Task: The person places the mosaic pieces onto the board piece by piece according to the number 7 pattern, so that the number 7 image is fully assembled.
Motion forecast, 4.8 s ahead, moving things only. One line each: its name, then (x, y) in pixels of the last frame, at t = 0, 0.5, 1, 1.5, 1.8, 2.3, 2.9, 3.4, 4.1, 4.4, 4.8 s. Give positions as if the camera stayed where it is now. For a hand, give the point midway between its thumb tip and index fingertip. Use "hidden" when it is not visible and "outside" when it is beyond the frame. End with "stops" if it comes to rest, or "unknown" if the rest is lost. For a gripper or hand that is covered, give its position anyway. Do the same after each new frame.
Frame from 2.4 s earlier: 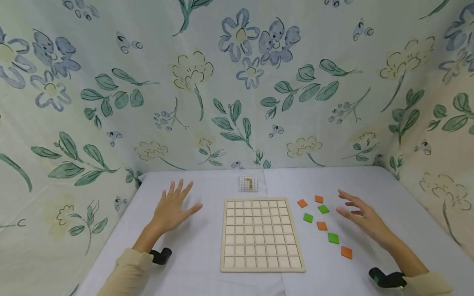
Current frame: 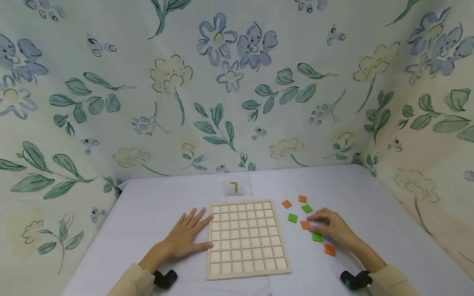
orange square mosaic tile: (305, 224) (304, 224) (304, 218) (287, 207) (268, 206) (241, 210) (232, 215) stops
right hand: (312, 226) (310, 226) (309, 220) (293, 209) (273, 209) (247, 212) (237, 215) (237, 216) (237, 216) (239, 214) (249, 207)

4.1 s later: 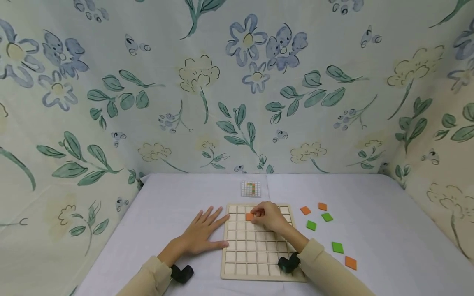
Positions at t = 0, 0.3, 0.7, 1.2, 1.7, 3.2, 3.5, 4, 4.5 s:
green square mosaic tile: (311, 225) (311, 225) (311, 225) (311, 225) (311, 225) (312, 225) (311, 225) (305, 213) (280, 209)
right hand: (255, 218) (256, 216) (268, 210) (293, 209) (315, 217) (319, 229) (318, 229) (312, 217) (287, 212)

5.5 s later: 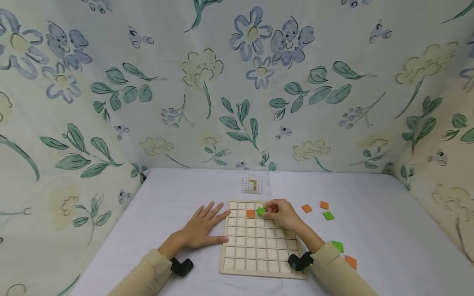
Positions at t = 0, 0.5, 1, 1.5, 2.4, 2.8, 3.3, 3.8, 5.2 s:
right hand: (267, 213) (266, 214) (266, 215) (265, 215) (291, 202) (307, 202) (312, 207) (312, 211) (307, 205)

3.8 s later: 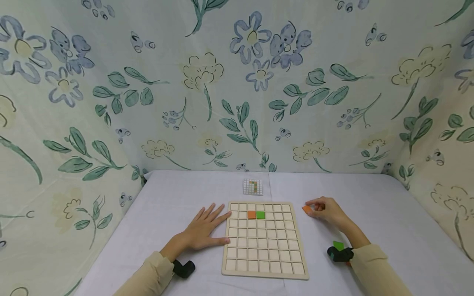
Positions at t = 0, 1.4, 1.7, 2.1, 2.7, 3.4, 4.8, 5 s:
orange square mosaic tile: (307, 209) (301, 203) (293, 204) (284, 206) (273, 210) (270, 214) stops
right hand: (312, 211) (307, 205) (299, 206) (288, 208) (278, 213) (275, 216) (277, 215) (282, 211)

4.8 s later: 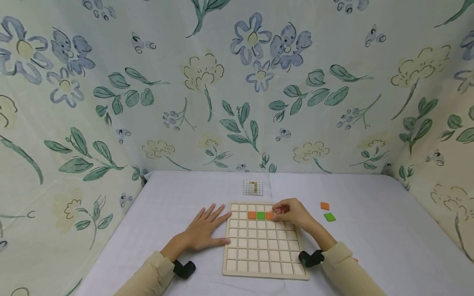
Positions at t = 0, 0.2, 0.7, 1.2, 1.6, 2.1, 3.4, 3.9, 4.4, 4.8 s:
green square mosaic tile: (330, 217) (330, 217) (330, 217) (330, 217) (330, 217) (329, 217) (324, 209) (308, 210) (289, 214) (278, 216)
right hand: (277, 215) (282, 211) (305, 205) (331, 210) (335, 216) (335, 219) (329, 213) (312, 213) (293, 216) (282, 219)

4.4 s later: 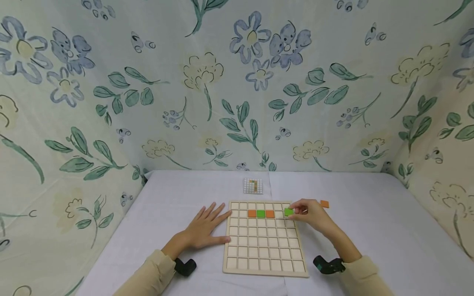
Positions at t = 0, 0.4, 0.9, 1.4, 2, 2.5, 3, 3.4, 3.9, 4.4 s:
green square mosaic tile: (289, 212) (278, 214) (272, 220) stops
right hand: (293, 214) (281, 217) (276, 223) (276, 224) (275, 224) (284, 214) (308, 203) (323, 199) (329, 202) (331, 205)

